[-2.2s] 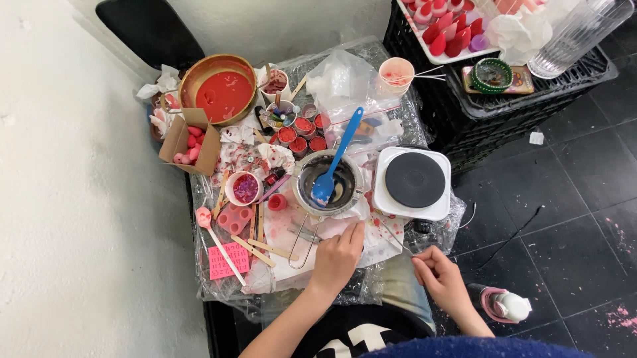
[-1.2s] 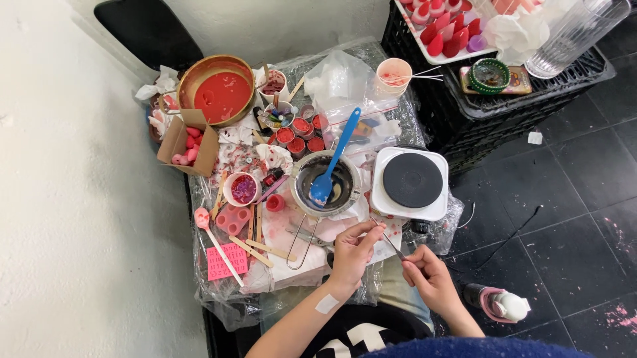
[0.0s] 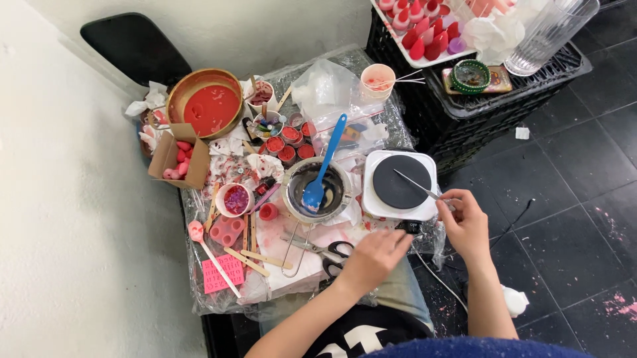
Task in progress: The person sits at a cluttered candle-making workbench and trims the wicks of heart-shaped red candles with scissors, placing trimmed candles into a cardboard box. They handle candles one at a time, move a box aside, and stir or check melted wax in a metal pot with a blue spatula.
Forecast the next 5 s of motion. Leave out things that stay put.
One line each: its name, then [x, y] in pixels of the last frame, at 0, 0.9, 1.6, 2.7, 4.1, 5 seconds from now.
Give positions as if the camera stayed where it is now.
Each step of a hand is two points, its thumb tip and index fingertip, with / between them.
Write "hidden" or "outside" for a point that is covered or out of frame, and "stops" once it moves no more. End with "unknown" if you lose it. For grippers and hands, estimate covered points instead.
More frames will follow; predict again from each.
left hand: [397, 253]/[405, 236] [417, 259]/[419, 242] [414, 259]/[419, 246] [364, 253]/[362, 233] [370, 251]/[364, 227] [370, 250]/[364, 228]

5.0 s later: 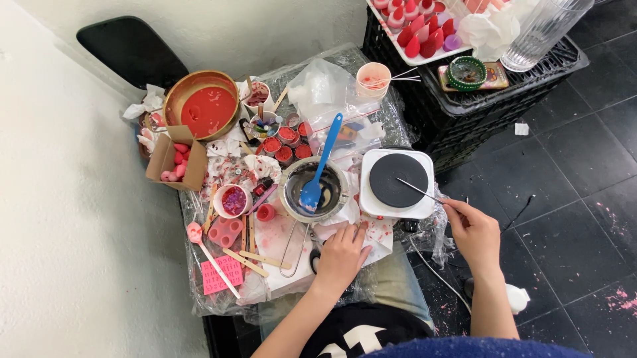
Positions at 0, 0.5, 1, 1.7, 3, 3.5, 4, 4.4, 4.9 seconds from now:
thin metal pick tool: [427, 195] [428, 195] [427, 192] [426, 194] [429, 192] [435, 191] [442, 189] [398, 221] [321, 249]
small red candle: [265, 212] [265, 212] [265, 212] [265, 212] [265, 212] [265, 212] [267, 219] [274, 239] [280, 249]
left hand: [369, 250]/[362, 228] [370, 250]/[363, 228] [370, 250]/[363, 227] [369, 250]/[364, 226] [372, 255]/[363, 234] [259, 250]/[250, 237] [278, 225]/[261, 214] [286, 242]/[261, 230] [289, 254]/[267, 239]
right hand: [446, 207]/[446, 197] [446, 208]/[446, 201] [449, 206]/[449, 197] [449, 205]/[450, 198] [448, 202]/[447, 193] [461, 196]/[456, 188] [473, 192]/[460, 189] [413, 218]/[402, 219] [349, 245]/[344, 246]

